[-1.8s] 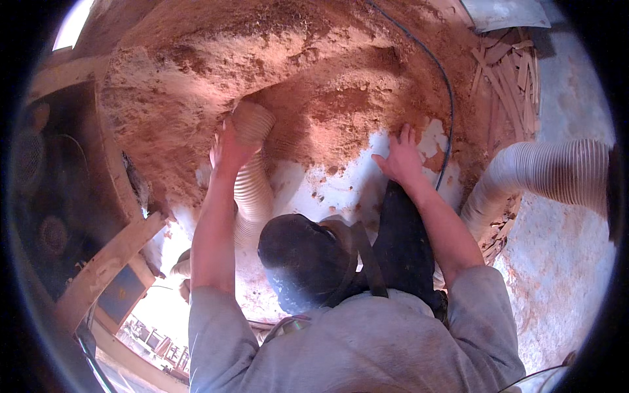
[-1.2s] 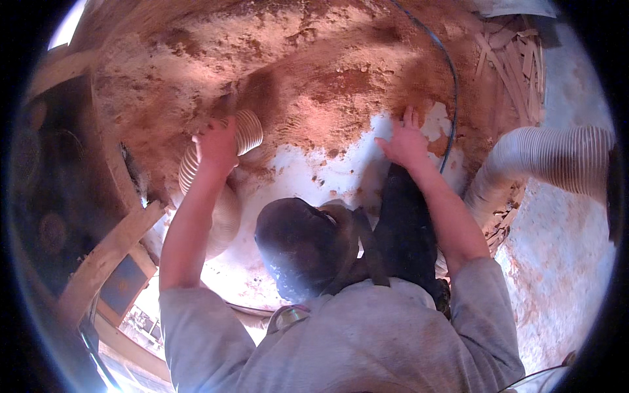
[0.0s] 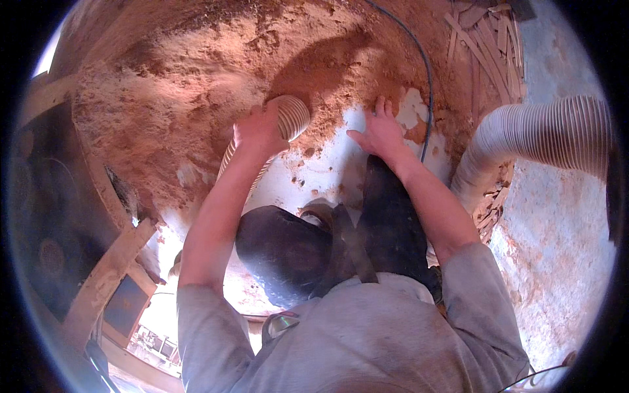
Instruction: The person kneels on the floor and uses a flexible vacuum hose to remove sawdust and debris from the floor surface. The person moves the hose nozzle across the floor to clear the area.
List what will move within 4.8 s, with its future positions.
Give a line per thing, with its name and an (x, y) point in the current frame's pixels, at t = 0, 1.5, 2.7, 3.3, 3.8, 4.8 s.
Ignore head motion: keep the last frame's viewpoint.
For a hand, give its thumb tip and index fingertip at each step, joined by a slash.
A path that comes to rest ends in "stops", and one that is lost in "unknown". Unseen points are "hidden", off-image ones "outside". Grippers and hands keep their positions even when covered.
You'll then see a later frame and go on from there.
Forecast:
flexible ribbed vacuum hose: (229, 162) (267, 179) (261, 181) (247, 180) (212, 184) (210, 211)
left hand: (284, 146)/(269, 107) (295, 145)/(283, 103) (285, 152)/(274, 116) (258, 132)/(229, 107) (258, 167)/(248, 130) (249, 185)/(245, 156)

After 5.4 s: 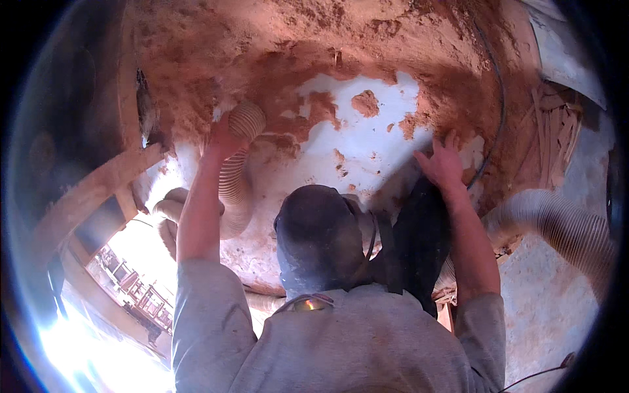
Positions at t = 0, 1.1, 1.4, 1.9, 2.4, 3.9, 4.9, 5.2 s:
flexible ribbed vacuum hose: (234, 187) (242, 208) (273, 202) (291, 172) (255, 172) (233, 179) (287, 151) (264, 157)
left hand: (245, 140)/(228, 110) (284, 176)/(261, 144) (299, 169)/(279, 131) (312, 133)/(290, 102) (272, 121)/(253, 92) (225, 118)/(203, 100) (321, 116)/(312, 73) (335, 158)/(342, 115)

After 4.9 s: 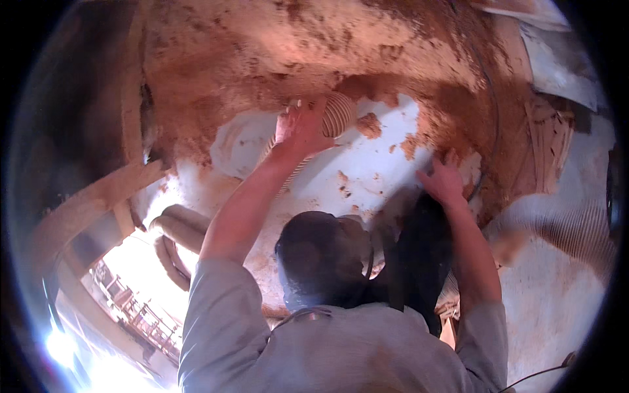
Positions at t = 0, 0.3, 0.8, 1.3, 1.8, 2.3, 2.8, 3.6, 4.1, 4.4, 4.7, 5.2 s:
flexible ribbed vacuum hose: (293, 175) (269, 181) (271, 196) (294, 187) (354, 192) (393, 182) (397, 183) (394, 182) (400, 179) (398, 185) (401, 187) (393, 181)
blue cable: (489, 86) (489, 86) (489, 86) (489, 86) (489, 86) (489, 86) (489, 86) (540, 156) (521, 122) (541, 137) (538, 141) (531, 163)
left hand: (325, 140)/(317, 98) (339, 181)/(345, 140) (315, 162)/(328, 122) (340, 161)/(348, 119) (401, 159)/(403, 116) (435, 155)/(440, 113) (440, 150)/(442, 108) (438, 151)/(440, 106) (437, 150)/(441, 105) (438, 150)/(441, 108) (440, 149)/(443, 108) (435, 147)/(440, 105)
right hand: (418, 173)/(437, 154) (417, 175)/(434, 155) (414, 173)/(433, 154) (412, 172)/(429, 157) (432, 173)/(440, 159) (456, 189)/(469, 182) (481, 185)/(498, 192) (509, 185)/(508, 186) (507, 145)/(506, 146) (530, 161)/(528, 163) (524, 164)/(526, 169) (481, 208)/(483, 209)

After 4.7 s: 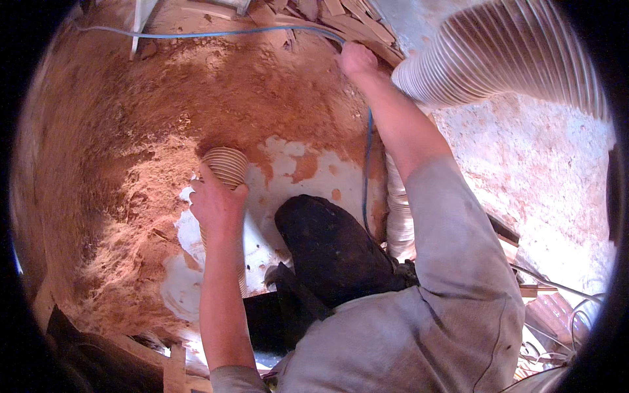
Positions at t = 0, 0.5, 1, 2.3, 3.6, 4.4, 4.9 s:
flexible ribbed vacuum hose: (242, 255) (238, 253) (234, 252) (251, 199) (260, 183) (207, 251) (209, 244)
blue cable: (314, 29) (323, 67) (319, 55) (337, 60) (338, 59) (299, 54) (299, 54)
left hand: (237, 188)/(201, 166) (236, 188)/(199, 163) (231, 186)/(198, 159) (311, 159)/(303, 123) (325, 133)/(317, 109) (253, 208)/(226, 175) (256, 205)/(226, 172)
right hand: (337, 55)/(346, 53) (344, 142)/(348, 138) (349, 112)/(342, 124) (346, 115)/(340, 127) (349, 115)/(343, 130) (298, 124)/(301, 117) (311, 120)/(312, 116)

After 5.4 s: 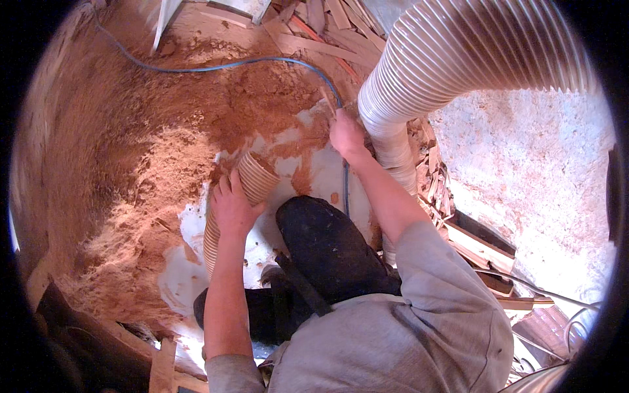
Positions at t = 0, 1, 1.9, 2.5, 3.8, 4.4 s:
flexible ribbed vacuum hose: (211, 241) (210, 246) (212, 249) (214, 241) (253, 207) (251, 141)
blue cable: (305, 65) (293, 63) (263, 1) hidden (319, 45) (319, 45)
left hand: (260, 203)/(233, 169) (258, 203)/(233, 169) (263, 206)/(235, 172) (266, 201)/(238, 170) (264, 163)/(233, 139) (263, 99)/(239, 78)
right hand: (331, 122)/(337, 119) (313, 78)/(313, 73) (275, 5)/(261, 1) outside (313, 124)/(322, 104) (312, 128)/(321, 105)

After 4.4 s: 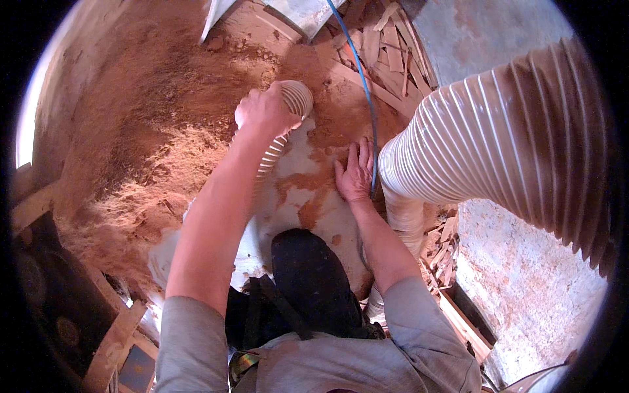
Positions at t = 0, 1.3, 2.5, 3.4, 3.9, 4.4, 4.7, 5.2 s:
flexible ribbed vacuum hose: (270, 162) (218, 229) (206, 189) (194, 257) (215, 260) (197, 221) (190, 289) (207, 260)
left hand: (293, 125)/(277, 95) (227, 175)/(200, 143) (256, 132)/(230, 108) (193, 214)/(171, 187) (221, 217)/(199, 187) (242, 172)/(220, 140) (224, 219)/(194, 197) (196, 208)/(168, 195)

